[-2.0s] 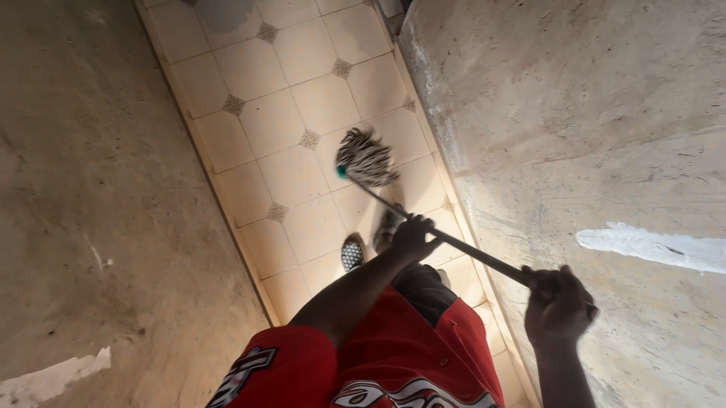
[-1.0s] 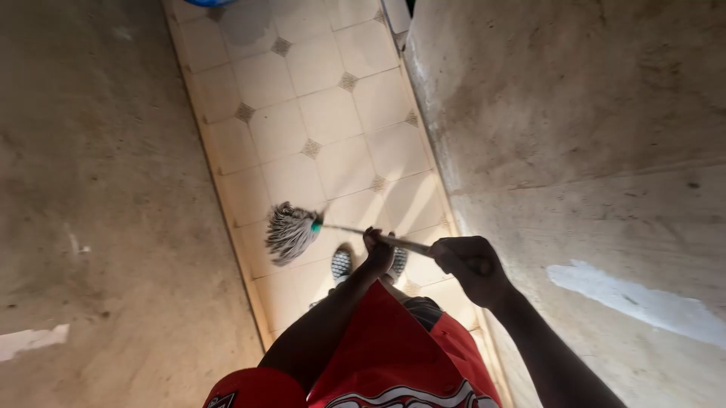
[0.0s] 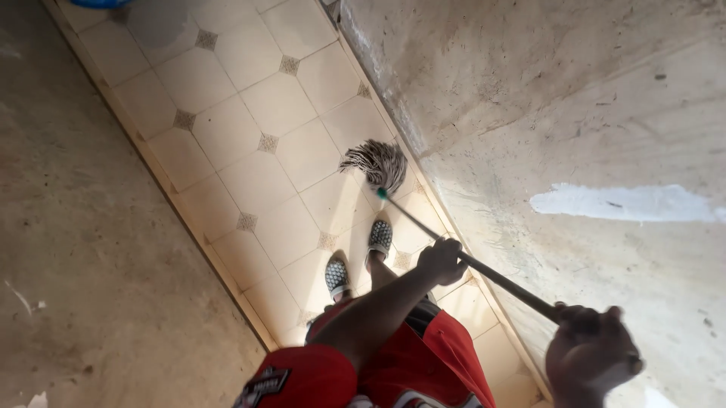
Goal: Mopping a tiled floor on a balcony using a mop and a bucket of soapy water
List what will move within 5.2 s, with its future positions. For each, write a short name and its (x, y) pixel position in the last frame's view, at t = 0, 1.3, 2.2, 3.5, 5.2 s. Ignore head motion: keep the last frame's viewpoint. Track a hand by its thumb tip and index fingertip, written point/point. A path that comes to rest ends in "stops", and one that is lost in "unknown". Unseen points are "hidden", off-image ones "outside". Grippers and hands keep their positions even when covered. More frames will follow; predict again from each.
string mop with wooden handle: (422, 227) (339, 275) (464, 284) (360, 359) (499, 334)
left hand: (467, 260)/(459, 250) (383, 261)/(363, 257) (505, 309)/(493, 295) (397, 327)/(378, 321) (514, 377)/(515, 367)
right hand: (591, 297)/(582, 320) (437, 291)/(455, 316) (644, 379)/outside outside outside

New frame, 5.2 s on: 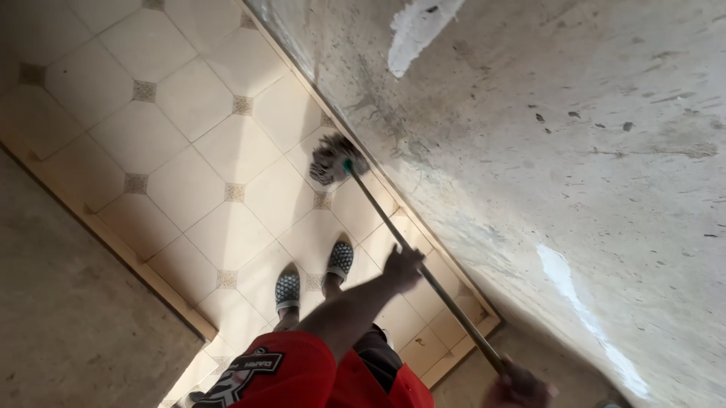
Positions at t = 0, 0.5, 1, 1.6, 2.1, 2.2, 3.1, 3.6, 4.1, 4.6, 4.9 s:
string mop with wooden handle: (391, 227) (393, 213) (398, 274) (224, 291) (191, 357) (206, 359) (386, 285) (386, 312) (282, 378) outside (348, 390)
left hand: (420, 272)/(422, 265) (421, 255)/(418, 237) (432, 333)/(433, 313) (294, 304)/(291, 293) (267, 333)/(262, 330) (286, 330)/(278, 327) (435, 289)/(405, 261) (427, 336)/(421, 316) (321, 380)/(319, 353) (320, 376)/(300, 363) (382, 358)/(361, 344)
right hand: (537, 388)/(513, 376) (533, 354)/(501, 371) outside (394, 343)/(383, 374) (318, 340)/(319, 379) (323, 345)/(332, 383) outside outside outside outside outside

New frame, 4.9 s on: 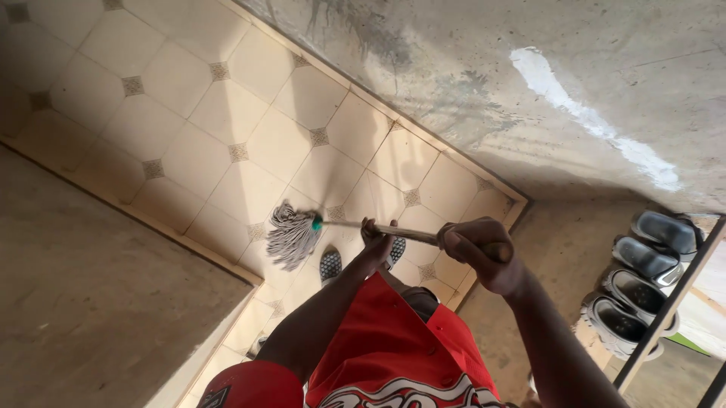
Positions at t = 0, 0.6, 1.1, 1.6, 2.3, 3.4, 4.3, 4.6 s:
string mop with wooden handle: (357, 224) (446, 139) (533, 188) (558, 256) (426, 206) (505, 207) (453, 206) (439, 195)
left hand: (398, 223)/(378, 224) (462, 171)/(437, 157) (537, 241)/(514, 220) (549, 310)/(543, 296) (428, 258)/(427, 246) (494, 253)/(485, 252) (434, 248)/(440, 240) (423, 234)/(410, 229)
right hand: (447, 231)/(469, 266) (521, 222)/(528, 249) (664, 297)/(650, 323) (667, 402)/(625, 397) (535, 365)/(514, 359) (621, 321)/(607, 346) (540, 352)/(531, 340) (563, 293)/(541, 312)

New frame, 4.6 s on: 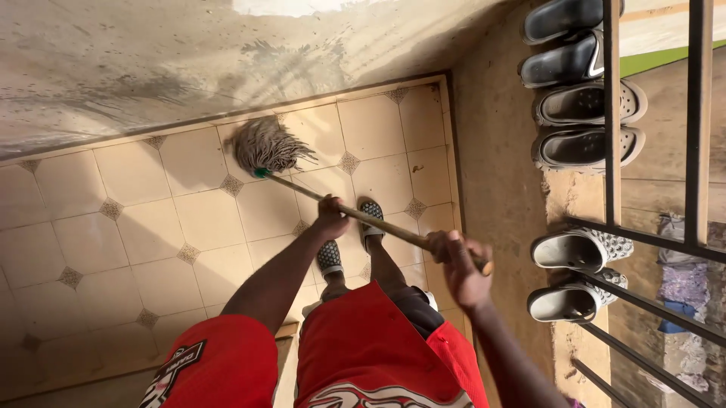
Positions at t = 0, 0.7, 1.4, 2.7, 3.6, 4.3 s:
string mop with wooden handle: (312, 195) (464, 214) (360, 257) (493, 282) (343, 373) (376, 407)
left hand: (354, 214)/(344, 217) (498, 258)/(487, 242) (407, 292)/(400, 277) (517, 286)/(496, 270) (392, 366)/(390, 355) (414, 361)/(387, 352)
right hand: (450, 233)/(442, 266) (604, 399)/outside (563, 391)/(535, 404) outside outside outside

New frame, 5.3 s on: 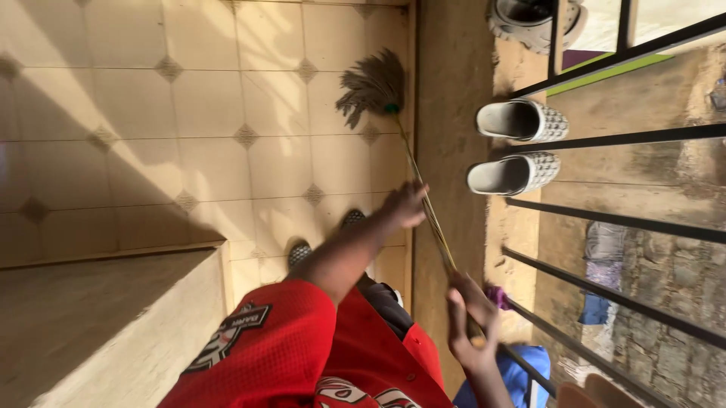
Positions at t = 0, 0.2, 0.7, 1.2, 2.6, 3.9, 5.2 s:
string mop with wooden handle: (414, 168) (390, 213) (286, 243) (254, 245) (368, 234) (242, 261) (375, 258)
left hand: (419, 212)/(426, 183) (417, 262)/(419, 244) (335, 271)/(336, 257) (303, 263)/(304, 250) (384, 284)/(393, 278) (318, 239)/(288, 230) (377, 304)/(404, 291)
right hand: (452, 291)/(449, 310) (488, 349)/(480, 353) (421, 369)/(410, 375) (441, 357)/(419, 365) outside (358, 280)/(384, 310) outside

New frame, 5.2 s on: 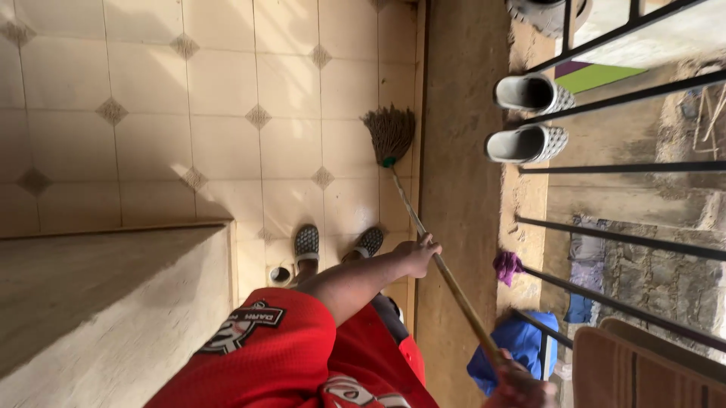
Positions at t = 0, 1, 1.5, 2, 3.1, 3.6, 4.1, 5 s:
string mop with wooden handle: (414, 218) (309, 253) (426, 302) (473, 326) (314, 332) (352, 406) outside outside
left hand: (413, 263)/(437, 253) (348, 281)/(335, 246) (446, 297)/(414, 272) (472, 358)/(482, 321) (331, 352)/(341, 321) (384, 398)/(366, 357) outside/(430, 368) outside
right hand: (515, 375)/(501, 361) (472, 319)/(456, 344) (590, 390)/outside outside outside outside outside outside

